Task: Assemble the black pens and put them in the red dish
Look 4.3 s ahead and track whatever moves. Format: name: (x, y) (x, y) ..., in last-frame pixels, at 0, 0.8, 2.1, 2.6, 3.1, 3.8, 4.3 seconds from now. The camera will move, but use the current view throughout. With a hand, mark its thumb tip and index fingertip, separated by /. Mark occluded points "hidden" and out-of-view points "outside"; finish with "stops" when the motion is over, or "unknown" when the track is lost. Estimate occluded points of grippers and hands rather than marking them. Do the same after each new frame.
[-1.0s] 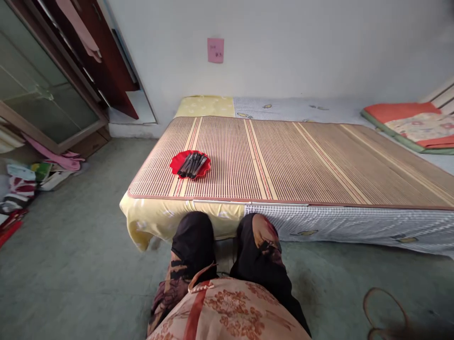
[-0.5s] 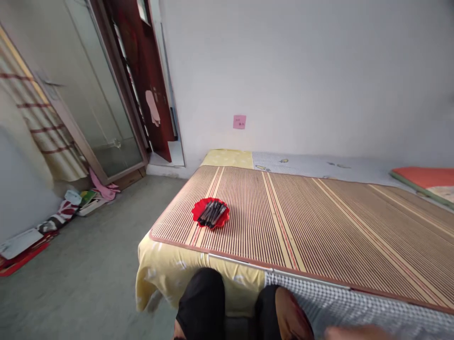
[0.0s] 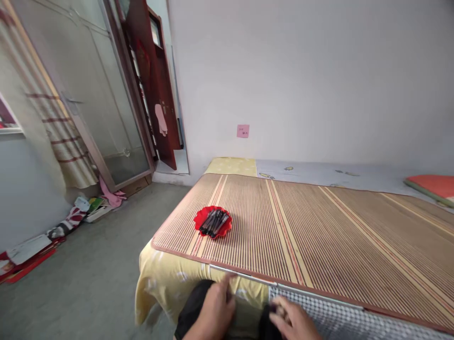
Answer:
red scalloped dish: (213, 222) (213, 222) (213, 222) (213, 222) (208, 223) (203, 224) (204, 223)
left hand: (228, 303)/(238, 280) (226, 254)/(231, 227) (228, 255)/(231, 229) (196, 234)/(197, 237) unknown
right hand: (272, 314)/(269, 311) (271, 252)/(269, 230) (271, 251)/(270, 235) (278, 291)/(273, 278) (274, 289)/(269, 278) (275, 288)/(269, 279) (274, 290)/(268, 284)

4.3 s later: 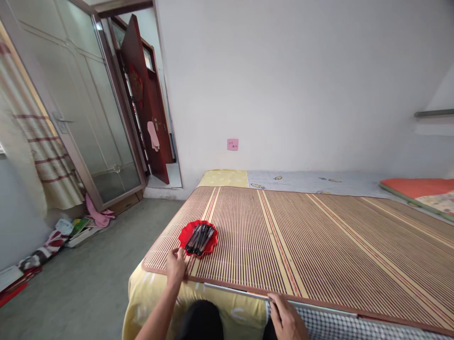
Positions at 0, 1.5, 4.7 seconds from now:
black pen: hidden (217, 249) (209, 282)
left hand: (183, 245)/(183, 252) (219, 251)/(214, 260) (207, 277)/(207, 278)

